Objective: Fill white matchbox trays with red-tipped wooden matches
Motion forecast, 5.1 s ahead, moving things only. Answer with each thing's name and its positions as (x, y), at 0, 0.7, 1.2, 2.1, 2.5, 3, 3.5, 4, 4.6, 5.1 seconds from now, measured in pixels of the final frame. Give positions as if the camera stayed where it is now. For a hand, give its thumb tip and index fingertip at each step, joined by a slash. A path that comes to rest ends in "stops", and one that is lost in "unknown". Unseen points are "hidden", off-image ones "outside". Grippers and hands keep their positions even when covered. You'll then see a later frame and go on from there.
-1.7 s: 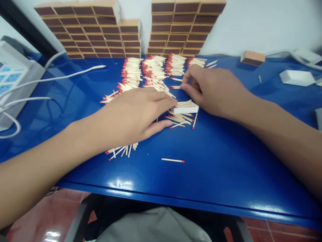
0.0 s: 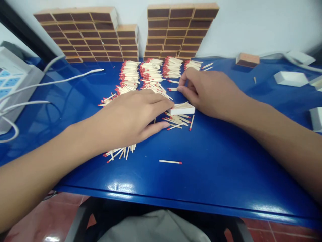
white matchbox tray: (182, 109) (183, 115) (183, 114) (182, 107) (182, 106) (181, 107) (181, 106) (181, 104) (186, 106) (185, 108)
left hand: (169, 126)/(174, 109) (167, 136)/(180, 117) (171, 128)/(174, 117) (173, 126)/(175, 109) (172, 126)/(174, 108) (171, 127)/(172, 108) (171, 127)/(175, 107) (171, 124)/(174, 107) (173, 119)/(180, 111) (172, 118)/(178, 111)

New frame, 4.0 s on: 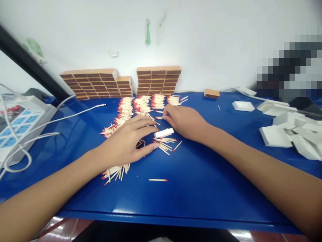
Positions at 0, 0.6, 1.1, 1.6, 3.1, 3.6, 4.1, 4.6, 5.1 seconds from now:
white matchbox tray: (164, 132) (166, 135) (166, 136) (166, 134) (166, 139) (164, 137) stops
left hand: (158, 148)/(160, 134) (159, 144)/(163, 138) (158, 144)/(162, 138) (159, 145)/(162, 139) (161, 158)/(165, 149) (159, 159)/(163, 145) (158, 162)/(164, 149) (158, 154)/(161, 146) (158, 151)/(163, 143)

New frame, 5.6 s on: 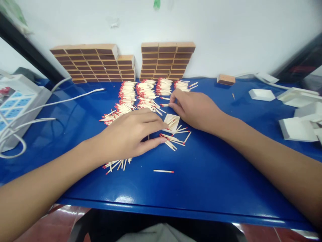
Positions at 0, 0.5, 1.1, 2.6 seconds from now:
left hand: (166, 140)/(171, 131) (166, 140)/(170, 130) (165, 140)/(170, 131) (163, 146)/(172, 131)

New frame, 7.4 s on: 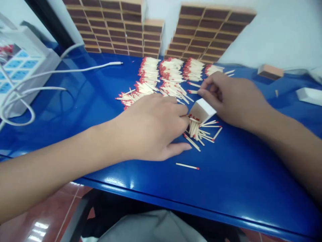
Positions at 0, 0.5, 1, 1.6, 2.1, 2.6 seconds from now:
white matchbox tray: (202, 112) (206, 108) (206, 108) (198, 117) (200, 87) (181, 80)
left hand: (190, 146)/(184, 128) (197, 124)/(192, 115) (187, 123)/(180, 114) (183, 120)/(179, 112) (192, 101)/(195, 81) (183, 91)/(187, 72)
right hand: (201, 94)/(203, 91) (203, 92)/(202, 93) (202, 86)/(206, 95) (188, 127)/(197, 115) (212, 76)/(202, 83) (203, 117)/(198, 109)

